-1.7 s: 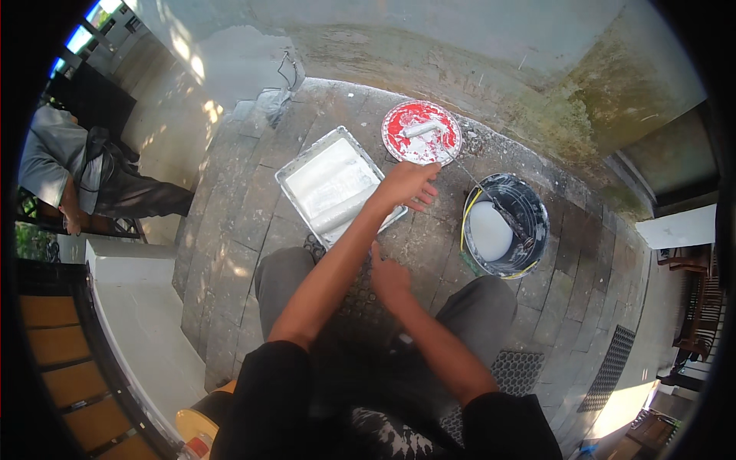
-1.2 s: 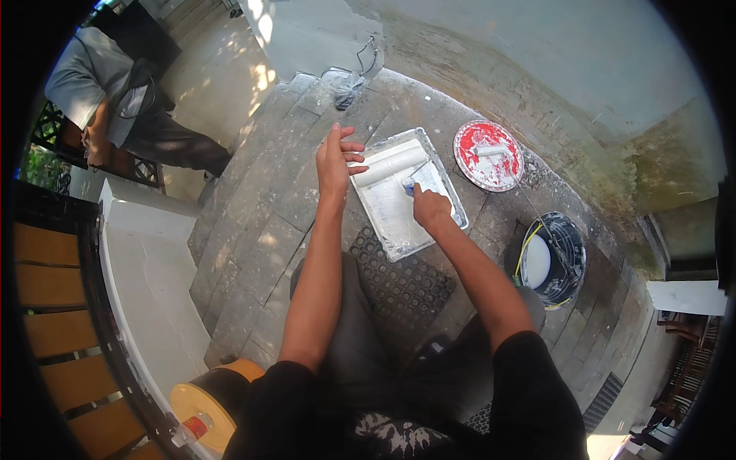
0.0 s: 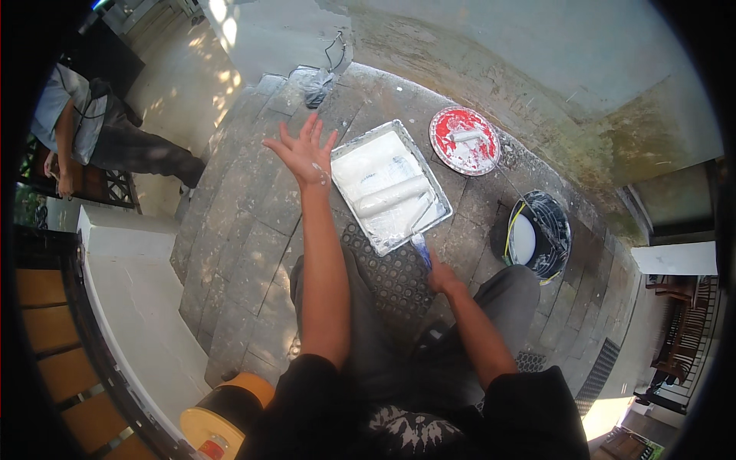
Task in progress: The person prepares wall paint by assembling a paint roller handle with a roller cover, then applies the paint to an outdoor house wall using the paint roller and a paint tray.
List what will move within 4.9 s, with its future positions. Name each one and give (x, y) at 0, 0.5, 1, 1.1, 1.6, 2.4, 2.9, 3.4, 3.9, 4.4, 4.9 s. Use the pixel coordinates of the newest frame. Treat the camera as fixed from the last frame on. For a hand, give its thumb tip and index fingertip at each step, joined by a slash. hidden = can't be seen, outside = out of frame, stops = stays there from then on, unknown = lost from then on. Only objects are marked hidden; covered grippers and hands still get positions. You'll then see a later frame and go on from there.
left hand: (263, 144)/(284, 123) (260, 166)/(270, 150) (259, 172)/(261, 163) (260, 172)/(263, 158) (266, 167)/(264, 156) (276, 165)/(286, 149) (259, 169)/(278, 145) (263, 173)/(275, 142) (259, 173)/(271, 147) (341, 134)/(357, 137) (360, 140)/(370, 152)
right hand: (433, 275)/(435, 248) (342, 226)/(348, 193) (340, 205)/(337, 182) (349, 205)/(342, 181) (342, 221)/(339, 197) (351, 206)/(339, 184) (347, 197)/(340, 186) (344, 203)/(334, 182) (350, 215)/(335, 200) (367, 197)/(353, 193) (389, 212)/(374, 202)

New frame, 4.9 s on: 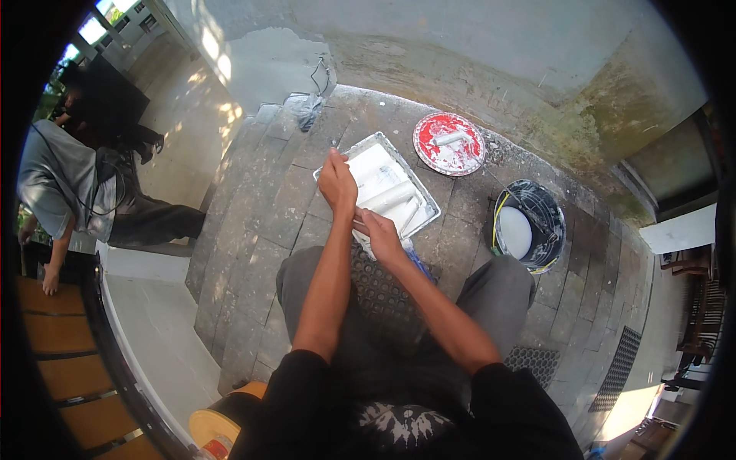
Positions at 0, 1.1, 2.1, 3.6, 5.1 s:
large paint roller with blue handle: (389, 199) (380, 203) (385, 214) (388, 223) (355, 168)
left hand: (331, 151)/(345, 162) (336, 151)/(339, 158) (321, 149)/(325, 153) (316, 147)/(321, 154) (303, 155)/(310, 160)
right hand: (363, 212)/(352, 206) (411, 266)/(418, 246) (417, 255)/(427, 252) (419, 265)/(428, 262) (382, 202)/(386, 196)

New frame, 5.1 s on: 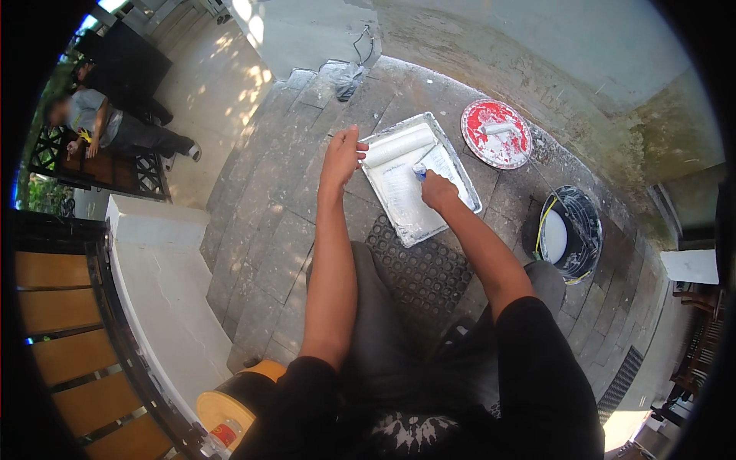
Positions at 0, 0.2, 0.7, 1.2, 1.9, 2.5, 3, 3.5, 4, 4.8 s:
large paint roller with blue handle: (399, 146) (403, 160) (423, 180) (421, 168) (434, 189) (437, 195) (440, 213) (433, 190) (441, 196) (462, 172)
rectangular white paint tray: (419, 178) (419, 178) (433, 214) (436, 199) (435, 178) stops
left hand: (355, 127)/(359, 133) (351, 126)/(355, 132) (378, 192)/(373, 193) (404, 233)/(404, 235) (371, 177)/(368, 181) (395, 111)/(385, 106) (380, 118)/(370, 116) (369, 134)/(357, 135) (352, 104)/(345, 106) (409, 288)/(404, 282)
right hand: (428, 187)/(431, 181) (433, 206)/(439, 203) (446, 229)/(456, 226) (445, 213)/(454, 211) (457, 246)/(468, 244) (458, 247)/(467, 247) (463, 265)/(475, 263) (454, 244)/(467, 238) (470, 249)/(476, 250) (459, 262)/(462, 265)

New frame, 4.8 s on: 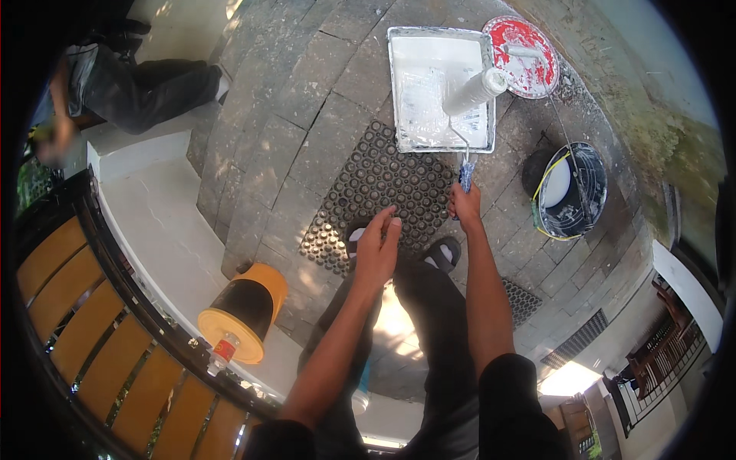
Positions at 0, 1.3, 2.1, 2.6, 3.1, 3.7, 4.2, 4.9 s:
left hand: (394, 222)/(391, 211) (207, 299)/(217, 298) (107, 196)/(122, 203) unknown
right hand: (453, 187)/(456, 191) (597, 333)/(592, 322) unknown

